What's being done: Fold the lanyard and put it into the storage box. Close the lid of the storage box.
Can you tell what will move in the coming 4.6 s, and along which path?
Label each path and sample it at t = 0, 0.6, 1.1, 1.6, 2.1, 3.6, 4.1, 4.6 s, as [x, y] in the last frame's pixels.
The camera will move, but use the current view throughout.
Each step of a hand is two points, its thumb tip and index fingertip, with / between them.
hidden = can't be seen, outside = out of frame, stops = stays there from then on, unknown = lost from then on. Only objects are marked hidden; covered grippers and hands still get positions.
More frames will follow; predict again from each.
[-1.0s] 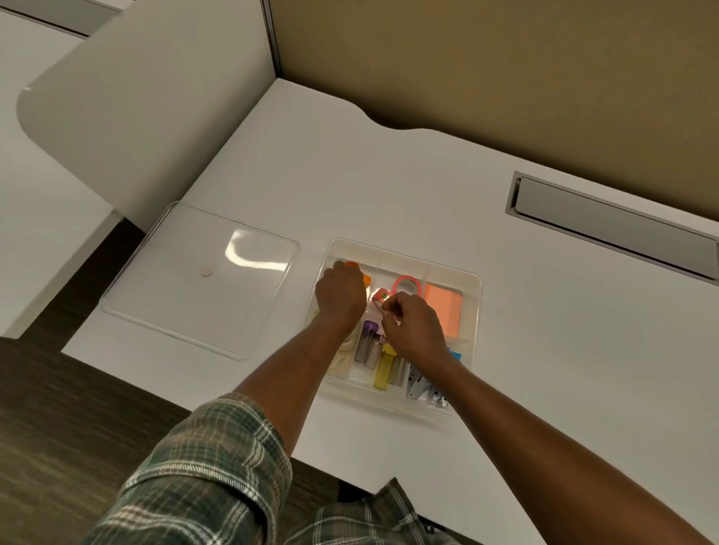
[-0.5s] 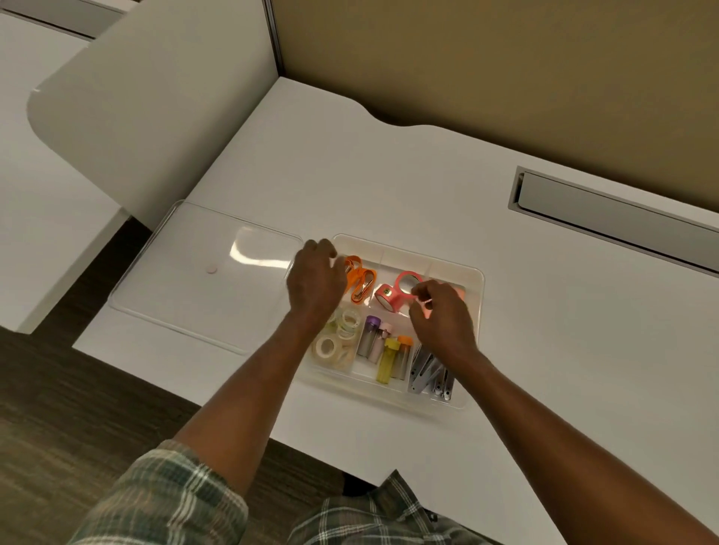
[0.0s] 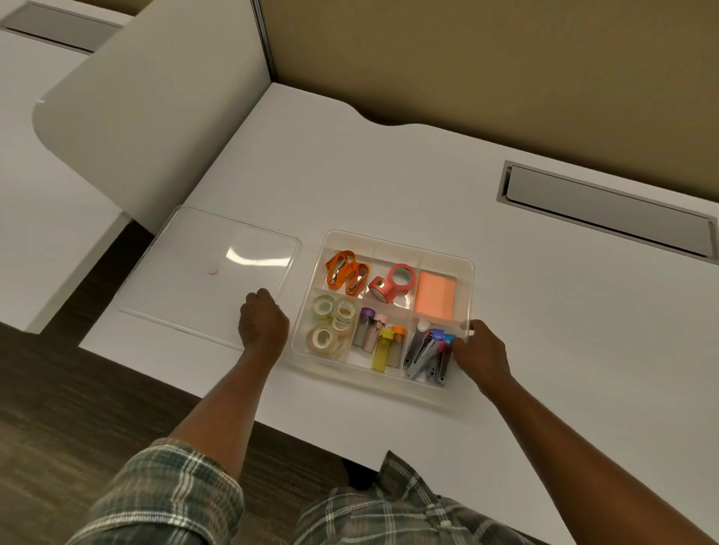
clear plastic lid: [211, 274] [293, 292] [478, 245] [663, 270] [554, 357] [532, 346] [544, 350] [543, 353]
clear compartment storage box with stationery: [385, 315] [461, 340] [517, 359] stops
left hand: [273, 308]/[267, 306] [326, 323]/[328, 314] [441, 284]/[447, 279] [539, 256]/[544, 229] [446, 329]/[440, 314] [457, 258]/[458, 274] [495, 353]/[448, 314] [496, 370]/[446, 323]
right hand: [453, 339]/[463, 326] [543, 374]/[542, 363] [597, 381]/[601, 375] outside/[674, 317] [636, 381]/[614, 370] [608, 297]/[589, 313] [583, 367]/[612, 352] [572, 384]/[621, 365]

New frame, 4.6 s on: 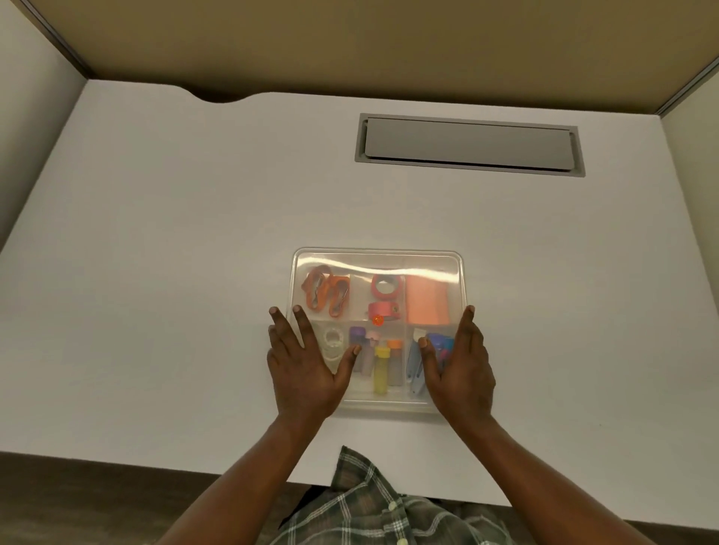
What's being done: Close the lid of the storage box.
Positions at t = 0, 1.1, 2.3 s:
clear plastic lid: [377, 323] [228, 313] [91, 287]
clear compartment storage box with stationery: [377, 331] [238, 320] [111, 295]
left hand: [351, 347]/[295, 311] [260, 355]/[216, 321] [119, 326]/[83, 292]
right hand: [425, 341]/[471, 309] [272, 328]/[322, 286] [133, 312]/[184, 264]

